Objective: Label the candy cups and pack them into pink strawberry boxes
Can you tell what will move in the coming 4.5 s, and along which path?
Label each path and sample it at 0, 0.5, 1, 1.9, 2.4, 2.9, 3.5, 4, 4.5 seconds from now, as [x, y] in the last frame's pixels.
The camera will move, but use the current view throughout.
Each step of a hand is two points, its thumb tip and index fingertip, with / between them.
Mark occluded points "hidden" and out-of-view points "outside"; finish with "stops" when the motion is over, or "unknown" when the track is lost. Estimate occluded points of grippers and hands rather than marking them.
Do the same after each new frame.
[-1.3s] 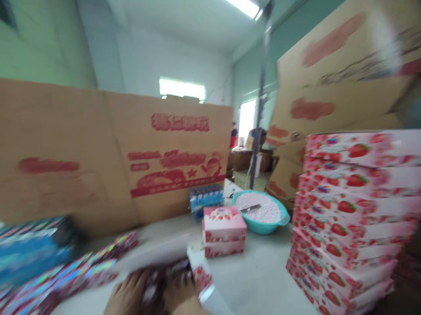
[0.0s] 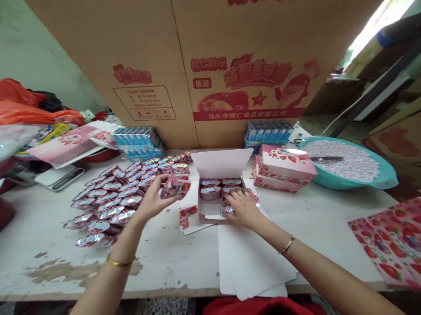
pink strawberry box: [221, 191] [220, 191] [218, 188] [217, 189] [219, 192] [226, 207] [224, 197] [223, 195] [220, 196]
bunch of candy cups: [176, 186] [214, 205] [215, 206] [216, 205] [216, 205] hidden hidden hidden hidden
left hand: [182, 196]/[175, 179] [208, 211]/[214, 191] [206, 205]/[208, 200] [205, 193]/[197, 185] [203, 187]/[199, 180] [200, 187]/[208, 189] [232, 215]/[231, 194] [228, 202]/[226, 185] [221, 215]/[222, 191]
right hand: [224, 213]/[226, 198] [225, 212]/[229, 196] [227, 211]/[229, 194] [224, 210]/[236, 183] [228, 214]/[234, 183] unknown

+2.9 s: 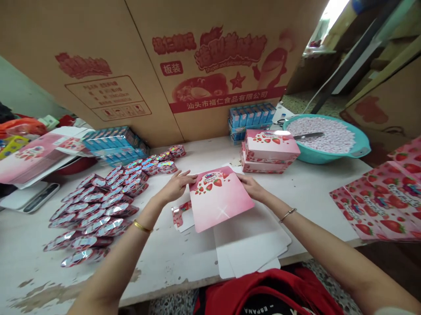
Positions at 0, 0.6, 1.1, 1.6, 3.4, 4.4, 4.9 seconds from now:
pink strawberry box: [218, 198] [215, 189] [213, 187] [211, 189] [284, 133] [280, 132] [280, 132]
left hand: [188, 184]/[197, 184] [224, 206]/[220, 186] [217, 195]/[214, 178] [212, 208]/[210, 184] [245, 147]/[243, 143] unknown

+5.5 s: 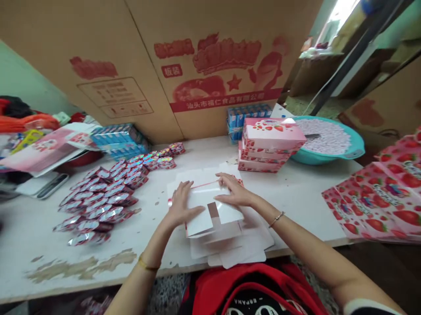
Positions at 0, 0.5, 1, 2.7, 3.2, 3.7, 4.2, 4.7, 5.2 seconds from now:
pink strawberry box: [212, 213] [211, 212] [210, 209] [206, 168] [209, 168] [208, 167] [208, 166] [212, 167] [210, 164]
bunch of candy cups: [164, 160] [164, 160] [164, 160] [147, 161] [214, 163] [214, 158] stops
bunch of candy cups: hidden hidden hidden hidden [151, 154] [156, 160] [218, 174] [213, 174] [213, 174]
bunch of candy cups: hidden hidden hidden hidden hidden hidden [141, 165] [137, 172] [148, 172]
left hand: [201, 202]/[193, 182] [201, 201]/[182, 181] [206, 212]/[182, 190] [160, 162]/[148, 153] [204, 164]/[205, 159] [160, 165]/[156, 155] [220, 187]/[223, 168] [147, 180]/[140, 162] [152, 177]/[146, 168]
right hand: [215, 196]/[217, 186] [221, 211]/[218, 181] [221, 204]/[230, 177] [229, 177]/[223, 169] [231, 178]/[230, 168] [230, 177]/[227, 166] [228, 171]/[226, 168] [228, 175]/[231, 167] [205, 176]/[206, 167]

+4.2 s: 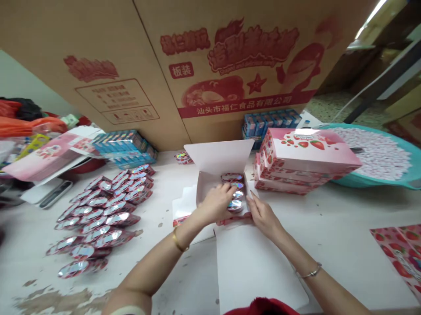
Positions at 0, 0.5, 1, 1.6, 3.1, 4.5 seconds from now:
pink strawberry box: [222, 187] [226, 186] [224, 184] [226, 179] [224, 181] [218, 179]
bunch of candy cups: [142, 186] [138, 188] [150, 190] [215, 180] [212, 182] [212, 182]
bunch of candy cups: hidden hidden hidden [127, 185] [147, 180] [222, 195]
left hand: [235, 214]/[240, 189] [150, 196]/[143, 175] [155, 193]/[149, 183] [213, 188]/[212, 173] [157, 183]/[146, 173] [221, 205]/[228, 185]
right hand: [248, 196]/[242, 188] [246, 199]/[248, 186] [218, 199]/[219, 185] [224, 194]/[225, 194] [217, 205]/[221, 193] [223, 206]/[229, 189]

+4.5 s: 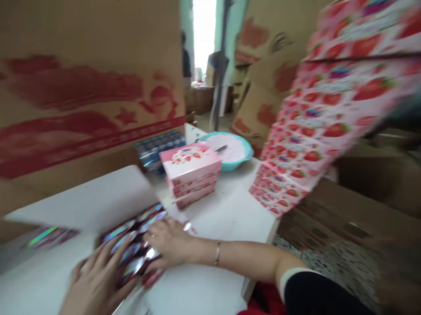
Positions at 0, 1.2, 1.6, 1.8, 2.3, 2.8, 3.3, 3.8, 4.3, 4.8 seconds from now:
pink strawberry box: [122, 241] [138, 241] [156, 258] [154, 260] [147, 246] [140, 248] [140, 253] [144, 245] [140, 253] [157, 148]
bunch of candy cups: [132, 261] [128, 278] hidden hidden hidden hidden hidden hidden hidden hidden
left hand: [139, 272]/[139, 239] [109, 257]/[96, 248] [101, 264]/[114, 246] [98, 266]/[120, 250] [155, 270]/[148, 241] [141, 269]/[133, 242] [127, 287]/[117, 258] [130, 281]/[127, 261] [124, 284]/[107, 264] [120, 171]/[95, 145]
right hand: [140, 273]/[145, 241] [157, 272]/[153, 222] [155, 256]/[151, 228] [164, 223]/[160, 208] [168, 259]/[157, 230] [179, 251]/[170, 216] [179, 248]/[164, 229] [171, 251]/[164, 226] [164, 270]/[164, 233] [202, 153]/[208, 122]

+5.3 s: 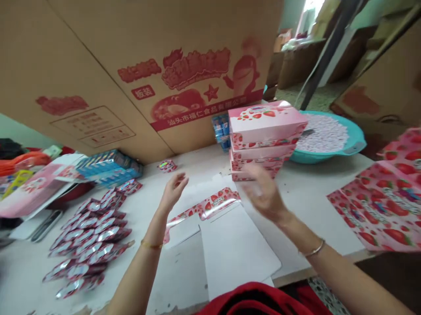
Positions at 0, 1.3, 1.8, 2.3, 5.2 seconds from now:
pink strawberry box: [236, 245] hidden [181, 223] [201, 233] [186, 217]
bunch of candy cups: hidden [102, 255] [102, 255] [102, 255] [117, 248]

